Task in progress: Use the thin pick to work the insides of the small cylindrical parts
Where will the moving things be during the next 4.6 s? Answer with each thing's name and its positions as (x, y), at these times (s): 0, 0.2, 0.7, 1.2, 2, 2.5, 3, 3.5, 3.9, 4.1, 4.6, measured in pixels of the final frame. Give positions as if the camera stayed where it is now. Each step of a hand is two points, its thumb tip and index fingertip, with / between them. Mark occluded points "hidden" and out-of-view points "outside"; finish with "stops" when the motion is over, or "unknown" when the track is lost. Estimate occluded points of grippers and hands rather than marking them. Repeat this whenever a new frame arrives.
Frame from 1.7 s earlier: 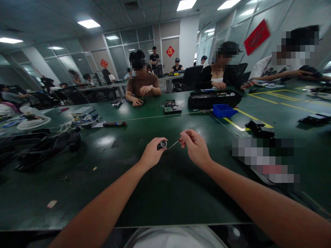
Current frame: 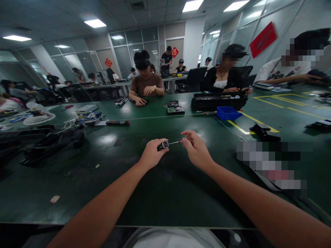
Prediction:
right hand: (183, 137)/(180, 136) (184, 136)/(180, 138) (187, 131)/(186, 136) (186, 133)/(183, 136) (183, 136)/(180, 141) (182, 137)/(182, 137) (188, 131)/(186, 136) (186, 133)/(184, 136) (183, 135)/(182, 139) (183, 137)/(181, 140) (188, 131)/(186, 136)

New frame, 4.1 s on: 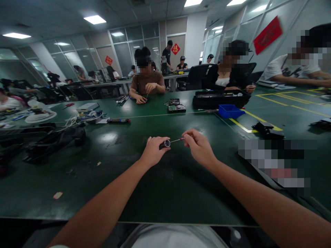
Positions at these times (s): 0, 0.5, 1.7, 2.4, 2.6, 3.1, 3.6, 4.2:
small black cylinder with silver rim: (165, 144) (166, 142) (167, 145) (166, 145) (166, 145) (162, 141) (160, 136) (161, 137)
left hand: (169, 148)/(170, 139) (169, 147)/(171, 138) (169, 150)/(172, 141) (168, 149)/(171, 141) (168, 149)/(170, 141) (166, 146)/(166, 139) (166, 137)/(165, 137) (166, 139)/(166, 139)
right hand: (185, 134)/(182, 138) (190, 129)/(188, 134) (186, 133)/(184, 136) (187, 133)/(185, 136) (186, 134)/(184, 136) (186, 133)/(185, 133) (186, 134)/(183, 132) (185, 135)/(182, 134)

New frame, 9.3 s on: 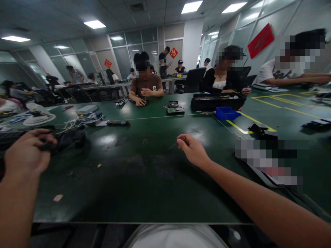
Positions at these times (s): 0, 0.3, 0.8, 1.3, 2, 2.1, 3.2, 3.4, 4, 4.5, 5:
thin metal pick with red handle: (175, 144) (176, 141) (179, 145) (178, 139) stops
small black cylinder with silver rim: (48, 145) (134, 136) (164, 146) stops
left hand: (52, 138)/(59, 130) (135, 131)/(139, 125) (166, 150)/(170, 143) (167, 148)/(168, 139) stops
right hand: (178, 140)/(177, 139) (178, 141)/(177, 138) (181, 138)/(180, 140) (184, 137)/(182, 135) (183, 138)/(181, 136) (182, 138)/(180, 136) (180, 140)/(180, 139) (182, 136)/(180, 142) (182, 137)/(182, 136) (189, 131)/(186, 134) (185, 132)/(183, 135)

